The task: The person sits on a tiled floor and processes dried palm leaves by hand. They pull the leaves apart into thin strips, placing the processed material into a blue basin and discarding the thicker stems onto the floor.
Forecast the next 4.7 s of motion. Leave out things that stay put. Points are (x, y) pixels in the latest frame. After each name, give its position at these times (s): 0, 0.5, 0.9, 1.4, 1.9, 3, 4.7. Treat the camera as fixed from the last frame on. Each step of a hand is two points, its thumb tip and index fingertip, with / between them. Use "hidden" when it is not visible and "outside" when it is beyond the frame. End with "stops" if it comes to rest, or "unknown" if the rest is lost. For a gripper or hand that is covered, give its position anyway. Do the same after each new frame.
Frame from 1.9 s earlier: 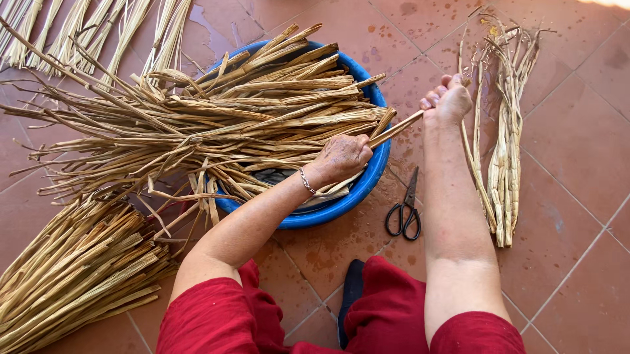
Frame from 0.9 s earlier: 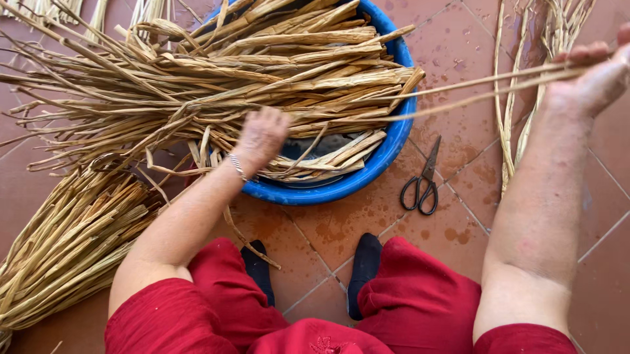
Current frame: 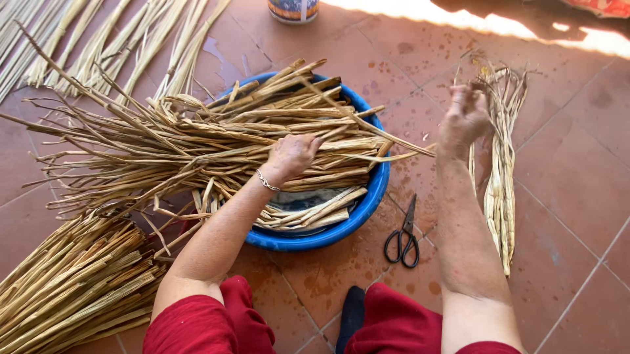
bunch of damp tan leaf strips: (394, 141) (375, 136) (369, 146) (382, 140) (381, 163) (406, 198) (425, 214)
left hand: (321, 142)/(314, 145) (353, 114)/(362, 116) (373, 105)/(374, 124) (378, 145)/(376, 154) (371, 179)/(363, 181) (340, 217)/(335, 217) (265, 196)/(263, 196)
right hand: (457, 84)/(450, 88) (365, 93)/(355, 94) (383, 86)/(366, 96) (421, 88)/(414, 100) (451, 112)/(445, 117) (525, 162)/(525, 165) (584, 167)/(580, 172)

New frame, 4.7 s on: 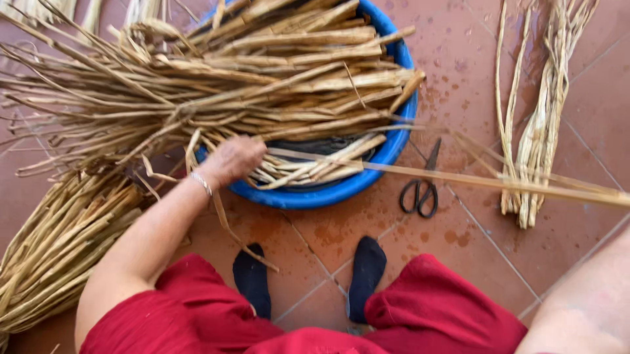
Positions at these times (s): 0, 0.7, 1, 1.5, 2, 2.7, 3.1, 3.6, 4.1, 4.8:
bunch of damp tan leaf strips: (443, 177) (472, 118) (472, 128) (383, 117) (393, 97) (450, 136) (447, 109) (442, 115) (406, 123) (359, 124)
left hand: (260, 156)/(258, 156) (335, 167)/(334, 166) (314, 136)/(316, 135) (352, 94)/(354, 97) (373, 107)/(368, 114) (302, 174)/(296, 173) (273, 143)/(279, 131) (325, 168)/(324, 165) (316, 105)/(320, 108) (364, 65)/(365, 71)
right hand: outside outside/(629, 61) (533, 26)/(519, 38) (376, 58)/(359, 54) (454, 20)/(442, 25) (625, 114)/(618, 112) outside/(620, 82) (554, 22)/(549, 22) (403, 41)/(392, 43) (371, 47)/(361, 54)

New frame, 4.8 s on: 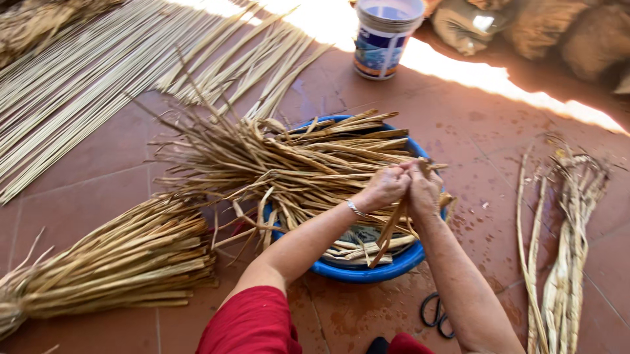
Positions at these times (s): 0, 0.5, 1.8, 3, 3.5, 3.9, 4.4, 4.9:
bunch of damp tan leaf strips: (396, 214) (424, 205) (454, 262) (463, 218) (420, 204) (407, 210) (427, 203) (443, 240)
left hand: (407, 174)/(406, 179) (427, 203)/(420, 211) (350, 253)/(346, 250) (372, 198)/(373, 205) (410, 176)/(412, 178) (415, 177)/(409, 183) (421, 204)/(415, 215) (414, 248)/(405, 250)
right hand: (414, 162)/(406, 165) (451, 165)/(448, 170) (613, 275)/(602, 268) (524, 160)/(509, 161) (429, 155)/(417, 156) (424, 162)/(416, 165) (465, 166)/(459, 168) (524, 215)/(518, 215)

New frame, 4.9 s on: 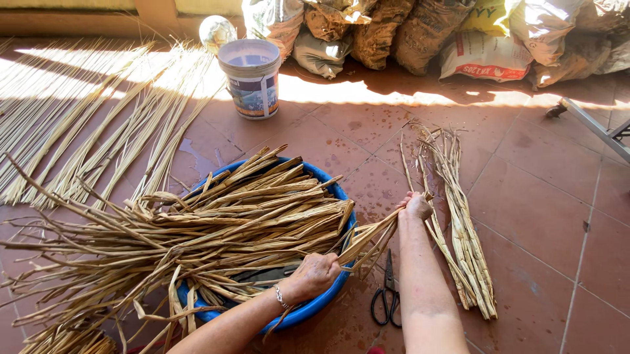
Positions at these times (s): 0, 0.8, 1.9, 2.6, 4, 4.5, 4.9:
bunch of damp tan leaf strips: (362, 241) (389, 245) (335, 194) (277, 283) (318, 153) (298, 246) (443, 177)
left hand: (336, 263)/(331, 268) (272, 282)/(269, 282) (236, 222)/(235, 219) (257, 281)/(256, 276) (214, 187)/(224, 190) (207, 246)/(200, 248) (352, 123)/(352, 113)
right hand: (415, 191)/(411, 193) (503, 207)/(498, 207) (459, 141)/(441, 156) (301, 282)/(298, 279) (407, 147)/(406, 146) (410, 223)/(404, 227) (490, 239)/(484, 239)

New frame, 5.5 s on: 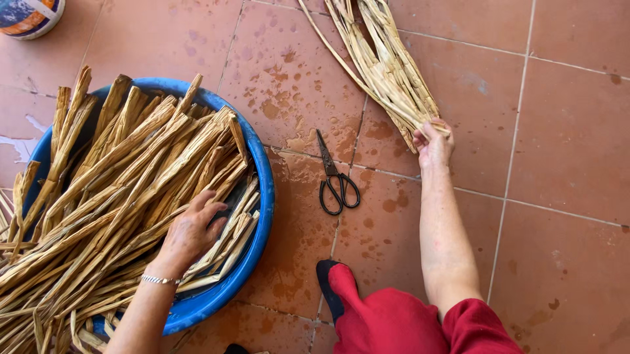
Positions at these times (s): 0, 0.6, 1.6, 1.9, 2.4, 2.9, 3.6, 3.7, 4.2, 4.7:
small bunch of tan leaf strips: hidden hidden (225, 193) (213, 143) (208, 133) (271, 166) (269, 174) (271, 172) (297, 183) (243, 197)
left hand: (225, 220)/(223, 208) (229, 237)/(224, 232) (237, 187)/(243, 185) (217, 147)/(226, 136) (210, 143)/(224, 147) (252, 216)/(251, 219) (195, 263)/(189, 263) (193, 267)/(189, 268) (245, 219)/(246, 217) (185, 193)/(190, 190)
right hand: (427, 121)/(436, 118) (412, 137)/(416, 136) (214, 185)/(202, 193) (204, 123)/(193, 140) unknown

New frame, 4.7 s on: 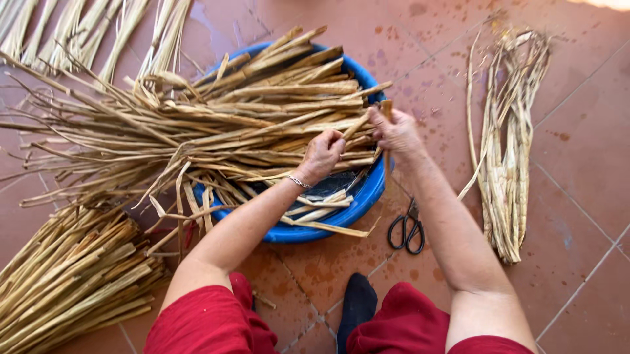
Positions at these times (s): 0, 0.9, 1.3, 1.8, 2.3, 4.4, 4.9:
small bunch of tan leaf strips: (387, 172) (400, 119) (418, 125) (419, 155) (411, 185) (409, 217) (423, 212)
left hand: (343, 142)/(343, 142) (396, 124)/(401, 113) (412, 136)/(410, 136) (400, 171)/(393, 175) (383, 202)/(376, 204) (273, 202)/(268, 202) (278, 222)/(276, 222)
right hand: (372, 110)/(371, 119) (426, 72)/(421, 75) (439, 85)/(440, 95) (463, 96)/(463, 106) (478, 105)/(476, 114) unknown

